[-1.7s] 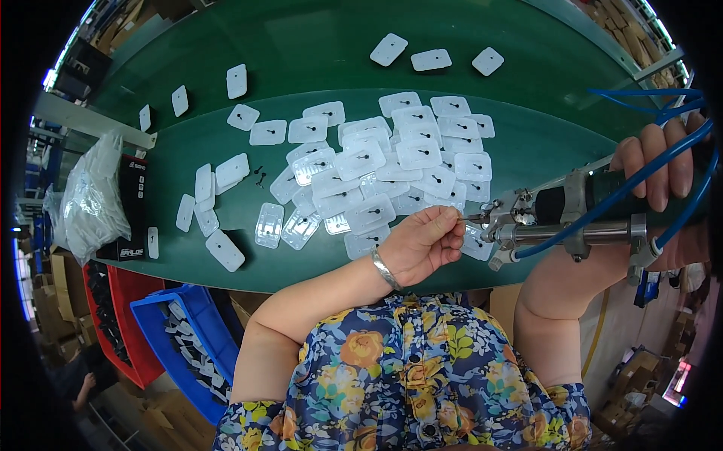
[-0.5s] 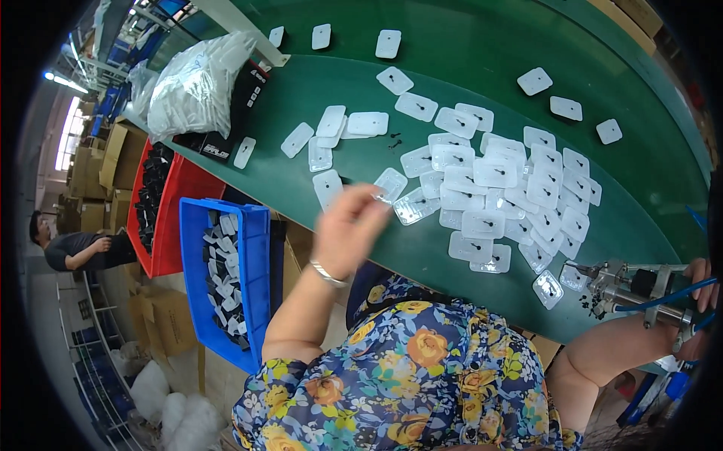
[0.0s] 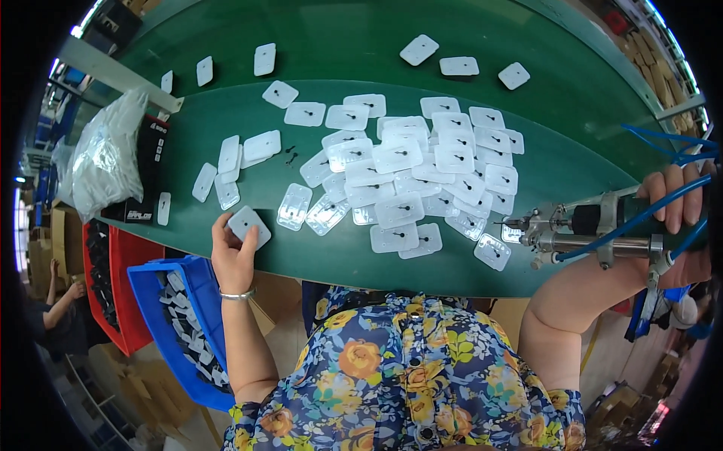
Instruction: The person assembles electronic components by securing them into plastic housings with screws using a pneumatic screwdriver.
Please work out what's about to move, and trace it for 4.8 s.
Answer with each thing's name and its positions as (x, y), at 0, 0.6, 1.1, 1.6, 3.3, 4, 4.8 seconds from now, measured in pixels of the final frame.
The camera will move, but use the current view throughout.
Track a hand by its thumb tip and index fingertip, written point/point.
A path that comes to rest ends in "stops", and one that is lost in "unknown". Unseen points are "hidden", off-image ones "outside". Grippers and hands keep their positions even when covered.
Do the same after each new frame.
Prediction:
pneumatic screwdriver: (604, 220) (601, 228) (601, 229) (589, 228) (620, 224) (613, 177) (608, 199)
white-lidded black housing: (249, 228) (445, 209) (470, 214) (474, 216) (343, 50) (302, 50) (302, 50)
white-lidded black housing: (419, 50) (419, 50) (419, 50) (419, 50) (419, 50) (393, 46) (474, 217)
left hand: (260, 231)/(240, 212) (445, 213)/(438, 185) (470, 215)/(465, 193) (476, 218)/(468, 194) (352, 57)/(339, 38) (399, 61)/(397, 40) (490, 228)/(485, 205)

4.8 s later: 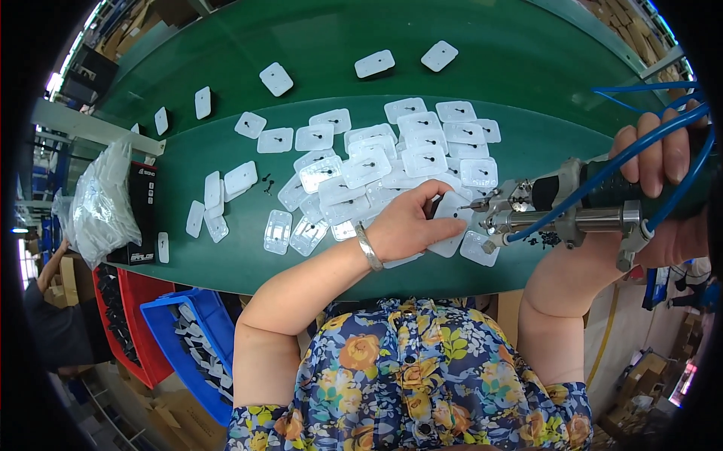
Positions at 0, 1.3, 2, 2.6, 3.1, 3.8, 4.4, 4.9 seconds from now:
pneumatic screwdriver: (571, 192) (569, 210) (570, 201) (562, 210) (610, 199) (578, 150) (583, 175) (569, 189)
white-lidded black housing: (451, 218) (445, 208) (426, 200) (454, 209) (365, 102) (269, 80) stops
white-lidded black housing: (374, 64) (374, 64) (374, 64) (374, 64) (374, 64) (341, 65) (420, 140) (449, 218)
left hand: (469, 226)/(462, 202) (454, 212)/(447, 185) (435, 202)/(425, 176) (465, 212)/(458, 185) (385, 110)/(373, 82) (344, 79)/(353, 52) (428, 161)/(419, 123) (462, 238)/(453, 200)

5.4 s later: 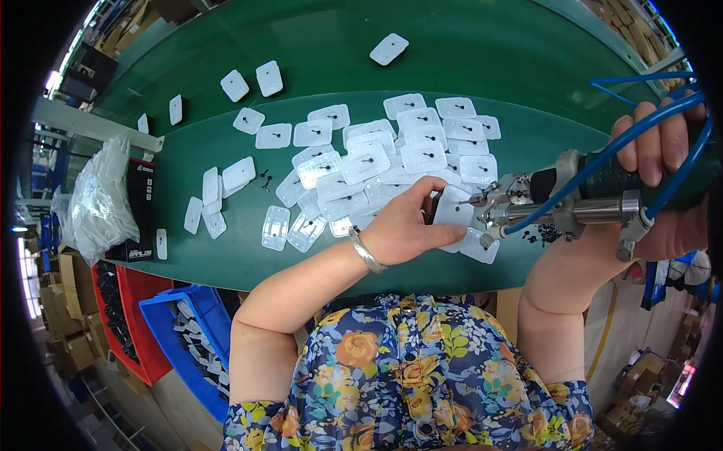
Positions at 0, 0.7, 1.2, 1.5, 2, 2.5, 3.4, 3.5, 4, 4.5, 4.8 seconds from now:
pneumatic screwdriver: (568, 184) (564, 184) (564, 187) (563, 181) (571, 186) (565, 200) (576, 192) (574, 198) (561, 207) (612, 198) (595, 181)
white-lidded black housing: (453, 212) (439, 205) (452, 213) (451, 202) (416, 196) (444, 197) (440, 197) (448, 202) (457, 202) (407, 100) (409, 67)
left hand: (467, 234)/(455, 199) (455, 224)/(440, 186) (466, 234)/(449, 194) (468, 222)/(449, 186) (431, 202)/(422, 173) (450, 205)/(444, 180) (438, 202)/(432, 172) (449, 205)/(445, 179) (457, 205)/(452, 181) (425, 111)/(413, 87) (418, 74)/(408, 65)

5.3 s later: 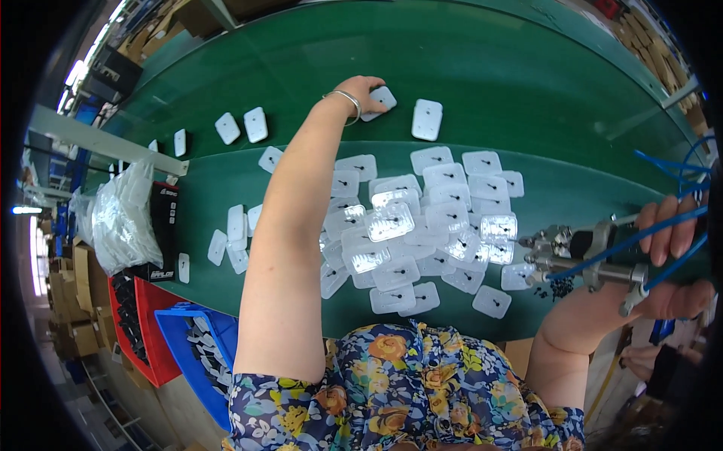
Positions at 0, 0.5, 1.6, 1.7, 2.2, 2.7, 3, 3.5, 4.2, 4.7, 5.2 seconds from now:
pneumatic screwdriver: (601, 245) (579, 296) (578, 345) (581, 336) (570, 315) (550, 339) (579, 322) (543, 356) (603, 305) (682, 294) (682, 294)
white-lidded black housing: (380, 101) (457, 270) (448, 287) (443, 287) (468, 285) (472, 282) (457, 270) (474, 274) (431, 167) (440, 103) (407, 125)
left hand: (386, 109)/(386, 85) (467, 264)/(461, 238) (465, 265)/(452, 240) (459, 261)/(449, 234) (473, 263)/(468, 237) (479, 262)/(475, 239) (462, 259)/(452, 230) (480, 264)/(470, 239) (443, 168)/(431, 138) (441, 102)/(434, 96) (338, 211)/(336, 210)

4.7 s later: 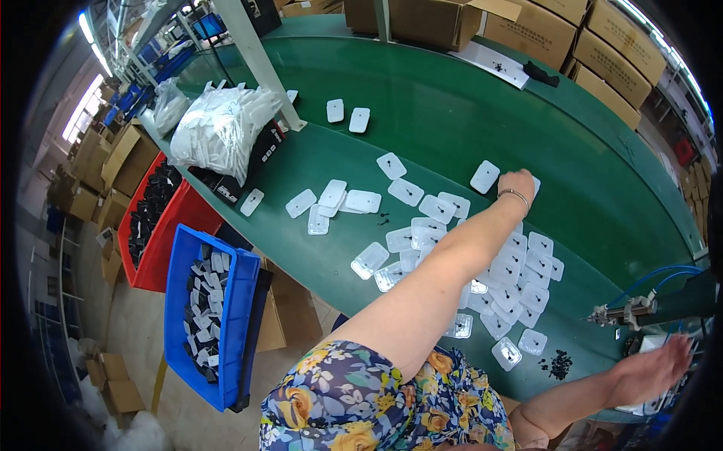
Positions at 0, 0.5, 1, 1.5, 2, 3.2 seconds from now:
white-lidded black housing: (531, 186) (516, 187) stops
left hand: (532, 185)/(528, 179) (444, 220)/(442, 220) (250, 325)/(248, 324) (472, 211)/(475, 198) (569, 249)/(573, 232) (527, 294)/(529, 286)
right hand: (677, 372)/(691, 352) (508, 226)/(508, 218) (375, 242)/(384, 232) (387, 249)/(408, 245) (505, 295)/(512, 290) (459, 313)/(469, 302)

